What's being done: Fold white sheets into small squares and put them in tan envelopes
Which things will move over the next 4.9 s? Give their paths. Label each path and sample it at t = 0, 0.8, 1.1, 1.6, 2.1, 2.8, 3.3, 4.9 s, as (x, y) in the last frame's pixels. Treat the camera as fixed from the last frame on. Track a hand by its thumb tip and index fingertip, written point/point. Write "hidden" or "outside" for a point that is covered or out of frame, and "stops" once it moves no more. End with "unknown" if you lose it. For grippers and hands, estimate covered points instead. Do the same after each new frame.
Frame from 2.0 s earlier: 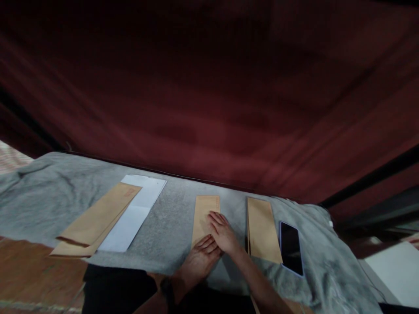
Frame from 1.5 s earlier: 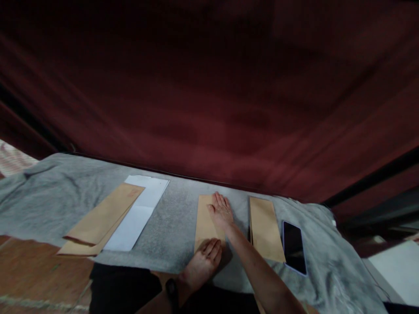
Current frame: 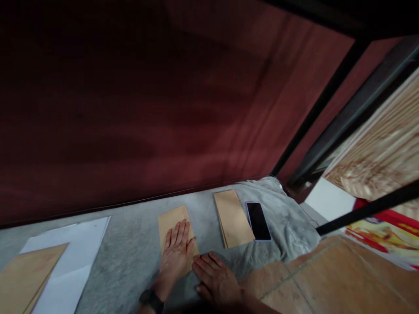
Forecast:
tan envelope: (178, 238) (177, 243) (206, 215) (229, 214) (230, 217) (233, 211) (232, 213) (230, 215)
left hand: (191, 242)/(189, 226) (178, 258)/(175, 255) (208, 235)/(206, 230) (228, 228)/(225, 229) (225, 245)/(225, 224) (227, 238)/(234, 236) (223, 236)/(230, 231) (224, 222)/(221, 210)
right hand: (197, 293)/(191, 267) (205, 276)/(201, 257) (250, 236)/(245, 229) (251, 229)/(246, 225) (245, 228)/(244, 224) (244, 240)/(239, 229) (243, 231)/(236, 225) (233, 212)/(235, 200)

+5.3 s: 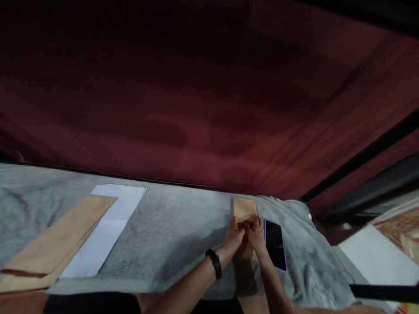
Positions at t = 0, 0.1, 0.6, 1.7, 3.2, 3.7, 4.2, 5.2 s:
white paper sheet: (107, 229) (107, 229) (107, 229) (94, 228) (143, 221) (144, 221) (177, 241) (180, 237)
left hand: (241, 232)/(241, 217) (237, 233)/(235, 217) (137, 229)/(134, 215) (84, 239)/(92, 242) (108, 242)/(117, 226) (106, 242)/(111, 227) (165, 248)/(167, 231) (179, 210)/(179, 199)
right hand: (248, 224)/(255, 212) (247, 224)/(256, 212) (188, 263)/(190, 244) (129, 230)/(130, 230) (169, 226)/(171, 232) unknown

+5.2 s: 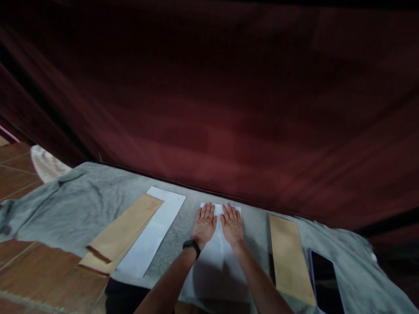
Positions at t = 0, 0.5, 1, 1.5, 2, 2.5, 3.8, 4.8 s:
white paper sheet: (221, 247) (221, 247) (221, 247) (221, 247) (221, 247) (219, 249) (223, 240) (222, 238)
left hand: (214, 218)/(214, 207) (213, 239)/(212, 222) (201, 263)/(199, 243) (219, 300)/(221, 271) (185, 293)/(204, 278) (192, 284)/(198, 280) (202, 242)/(207, 230) (214, 237)/(212, 222)
right hand: (223, 217)/(224, 207) (225, 220)/(228, 210) (232, 266)/(233, 246) (237, 274)/(238, 253) (242, 279)/(238, 259) (253, 279)/(244, 261) (238, 251)/(237, 234) (224, 233)/(225, 221)

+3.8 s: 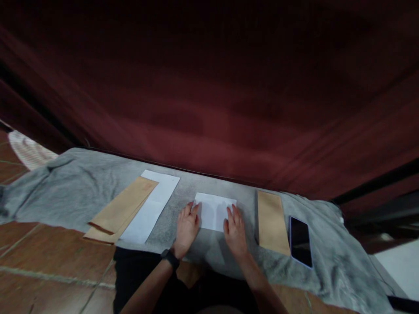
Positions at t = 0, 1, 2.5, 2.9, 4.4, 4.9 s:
white paper sheet: (215, 213) (214, 212) (214, 213) (214, 213) (224, 200) (212, 215)
left hand: (196, 216)/(200, 205) (207, 211)/(204, 199) (214, 211)/(212, 199) (213, 212)/(212, 200) (205, 202)/(207, 201) (195, 212)/(194, 196)
right hand: (227, 221)/(227, 208) (215, 208)/(217, 198) unknown

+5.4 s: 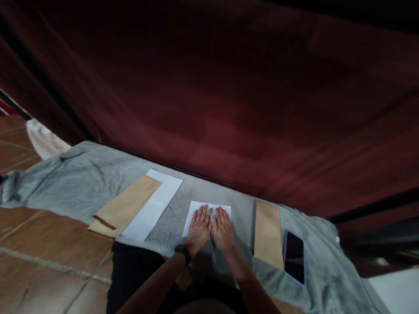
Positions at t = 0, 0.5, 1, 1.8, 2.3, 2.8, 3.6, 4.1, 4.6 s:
left hand: (209, 223)/(212, 210) (204, 221)/(203, 208) (204, 220)/(205, 208) (200, 219)/(197, 206) (197, 220)/(194, 206) (202, 234)/(201, 218) (211, 238)/(213, 224) (211, 249)/(218, 237) (213, 257)/(218, 239)
right hand: (214, 222)/(216, 209) (213, 219)/(217, 207) (216, 220)/(221, 208) (219, 222)/(226, 211) (225, 228)/(230, 215) (217, 238)/(220, 223) (213, 219)/(213, 207) (224, 211)/(227, 200) (203, 216)/(200, 206)

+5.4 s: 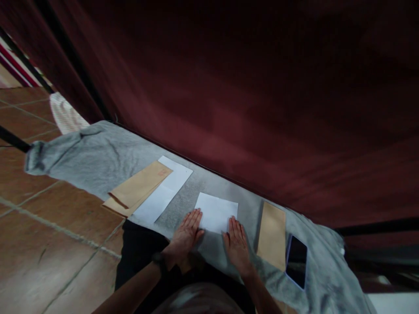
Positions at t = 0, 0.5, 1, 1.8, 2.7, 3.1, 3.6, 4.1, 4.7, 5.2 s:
white paper sheet: (215, 214) (216, 213) (231, 203) (217, 216) (214, 214) (214, 214) (214, 214) (214, 214) (214, 219) (216, 220)
left hand: (203, 232)/(204, 216) (201, 211)/(198, 205) (204, 205)/(204, 200) unknown
right hand: (225, 235)/(230, 220) (223, 237)/(228, 222) (234, 214)/(231, 202) (223, 227)/(220, 221) (224, 217)/(230, 207) (212, 214)/(217, 204) (220, 218)/(224, 206) (234, 225)/(237, 216) (236, 225)/(235, 224) (234, 222)/(236, 215)

